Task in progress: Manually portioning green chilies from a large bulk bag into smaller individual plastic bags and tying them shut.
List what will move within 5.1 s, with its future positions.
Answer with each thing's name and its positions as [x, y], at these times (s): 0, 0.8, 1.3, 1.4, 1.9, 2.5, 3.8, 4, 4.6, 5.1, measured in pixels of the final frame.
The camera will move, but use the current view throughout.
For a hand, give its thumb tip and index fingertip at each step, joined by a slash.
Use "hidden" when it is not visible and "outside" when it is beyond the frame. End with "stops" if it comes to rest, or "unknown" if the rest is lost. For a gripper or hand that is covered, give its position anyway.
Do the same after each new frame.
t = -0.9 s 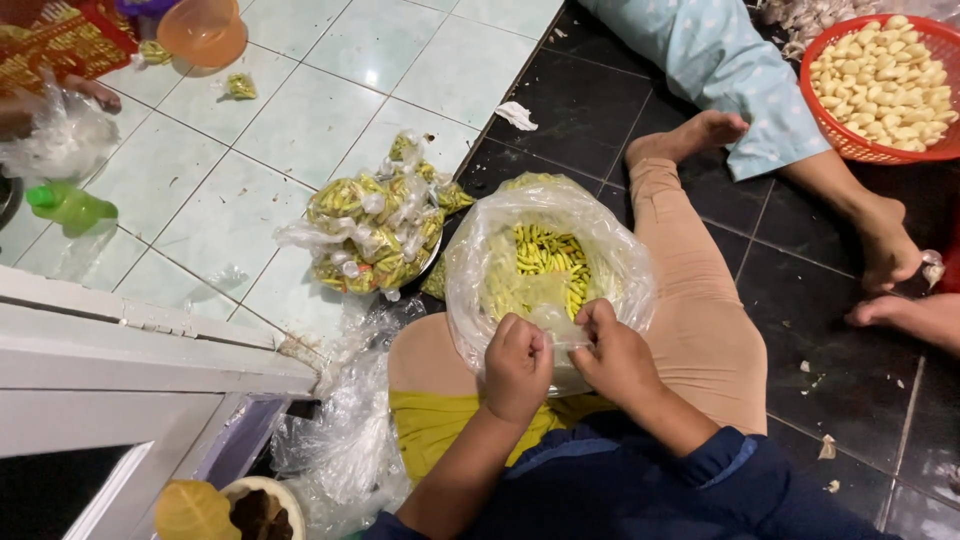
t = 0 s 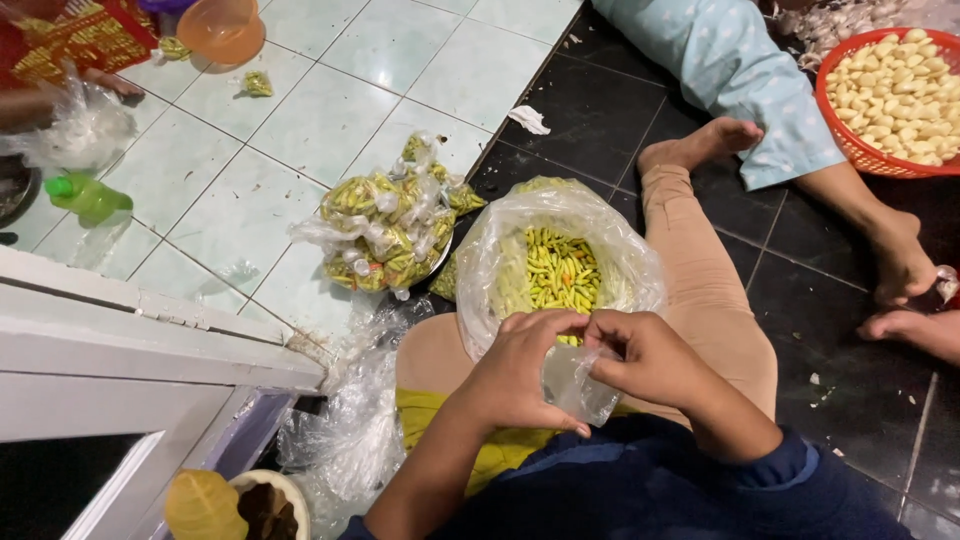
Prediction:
small clear plastic bag: [578, 382] [485, 296] [507, 301] [504, 300] [532, 281] [544, 278] [530, 280] [527, 283] [519, 302] [529, 311]
handful of green chilies: hidden hidden [555, 316] [564, 291] [582, 214] [535, 246] hidden hidden hidden hidden
left hand: [590, 440]/[583, 319] [532, 333]/[479, 271] [547, 336]/[492, 277] [539, 336]/[487, 271] [564, 309]/[523, 251] [578, 290]/[538, 254] [558, 294]/[514, 253] [561, 302]/[509, 255] [523, 305]/[509, 273] [523, 300]/[519, 295]
right hand: [595, 366]/[596, 358] [537, 335]/[536, 296] [559, 327]/[550, 313] [557, 310]/[553, 293] [571, 224]/[570, 199] [551, 247]/[547, 229] [558, 336]/[562, 311] [549, 342]/[557, 315] [563, 335]/[555, 316] [570, 270]/[566, 267]

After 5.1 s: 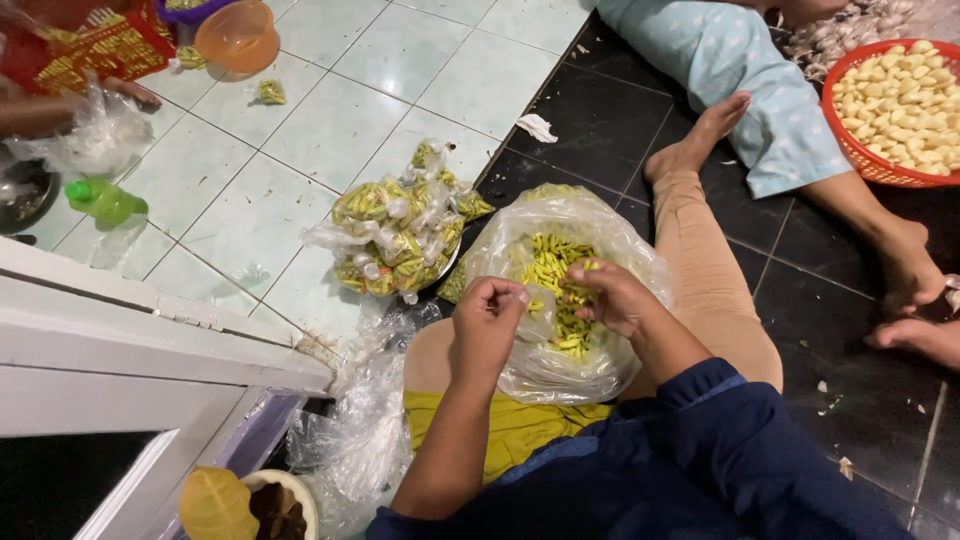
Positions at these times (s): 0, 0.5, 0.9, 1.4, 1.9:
small clear plastic bag: [534, 312] [577, 308] [576, 300] [573, 295] [547, 280]
handful of green chilies: [582, 285] [611, 254] [595, 265] hidden hidden
left hand: [529, 301]/[525, 296] [562, 284]/[558, 286] [558, 278]/[557, 279] [550, 274]/[549, 274] [524, 268]/[523, 266]
right hand: [575, 272]/[572, 268] [623, 224]/[614, 216] [602, 229]/[603, 221] [585, 247]/[583, 251] [601, 250]/[586, 244]

